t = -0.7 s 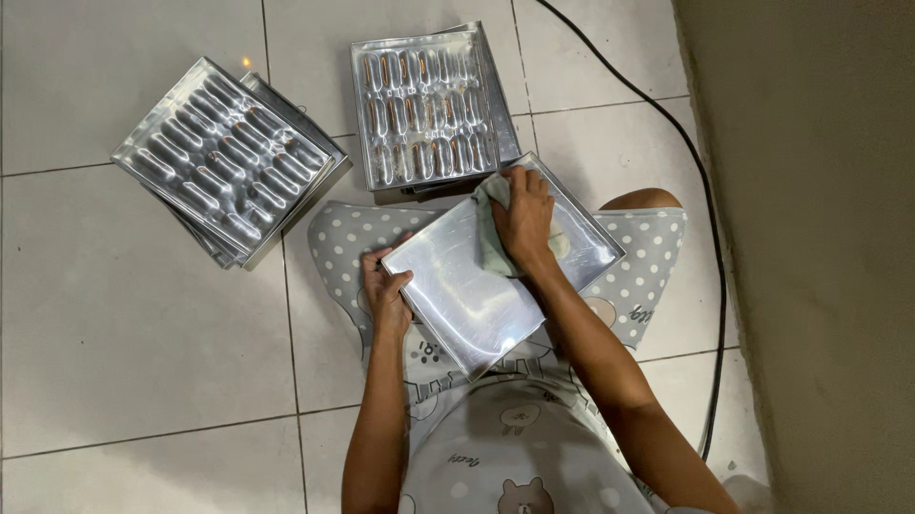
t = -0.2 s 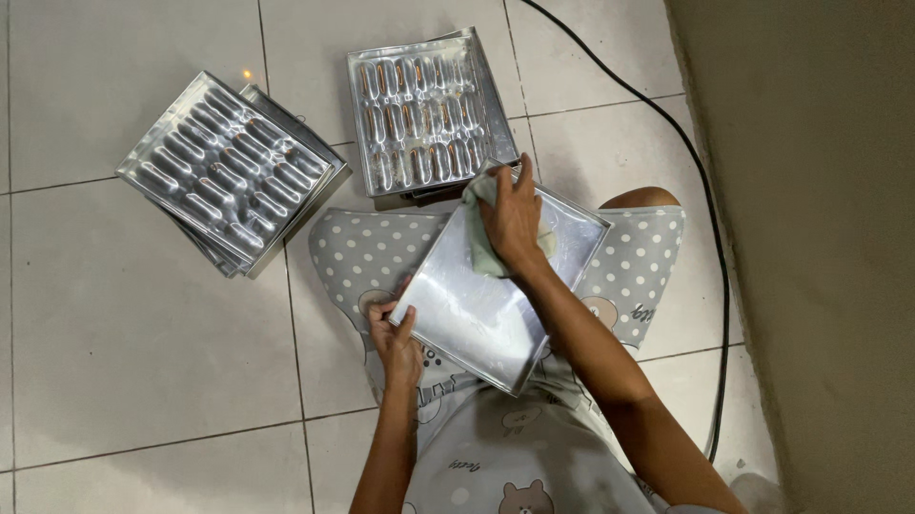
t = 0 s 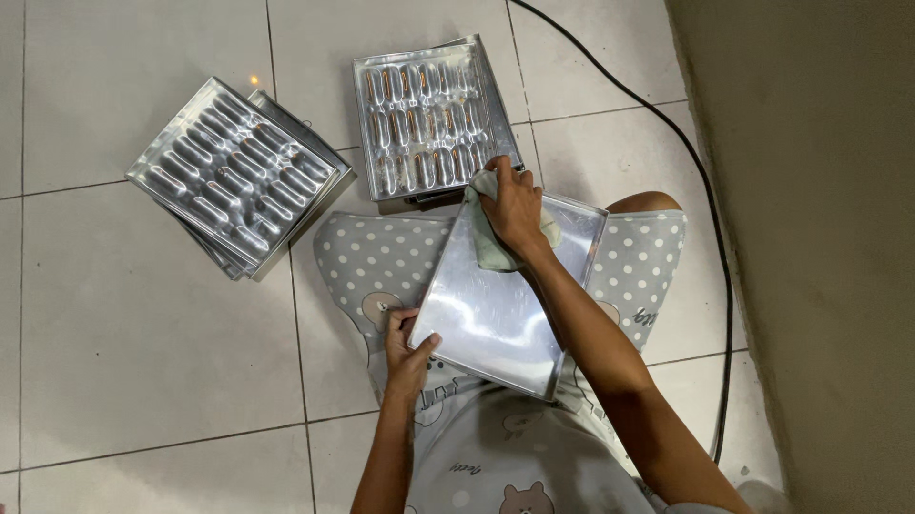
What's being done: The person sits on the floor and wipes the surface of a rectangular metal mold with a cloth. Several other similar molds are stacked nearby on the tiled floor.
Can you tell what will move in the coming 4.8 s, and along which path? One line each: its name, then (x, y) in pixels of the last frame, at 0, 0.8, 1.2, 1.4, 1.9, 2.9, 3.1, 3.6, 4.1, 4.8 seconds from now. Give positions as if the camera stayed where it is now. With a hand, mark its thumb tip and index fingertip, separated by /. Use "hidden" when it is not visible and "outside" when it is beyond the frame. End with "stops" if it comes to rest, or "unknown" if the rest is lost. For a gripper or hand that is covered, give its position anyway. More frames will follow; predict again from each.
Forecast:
flat rectangular metal tray: (509, 291) (494, 281) (489, 268) stops
pale green cloth: (505, 224) (448, 245) (445, 237) (447, 252) (468, 245) (517, 296) (517, 236) (521, 306) (513, 223) (509, 253)
left hand: (438, 334)/(413, 314) (419, 249)/(403, 220) (406, 226)/(402, 202) (406, 227)/(400, 204) (435, 222)/(409, 196) (539, 270)/(521, 227) (534, 213)/(517, 171) (560, 302)/(551, 253) (539, 197)/(527, 156) (542, 234)/(534, 204)
right hand: (483, 200)/(490, 172) (425, 222)/(433, 193) (422, 216)/(429, 186) (418, 230)/(429, 198) (545, 174)/(540, 159) (548, 176)/(537, 165) stops

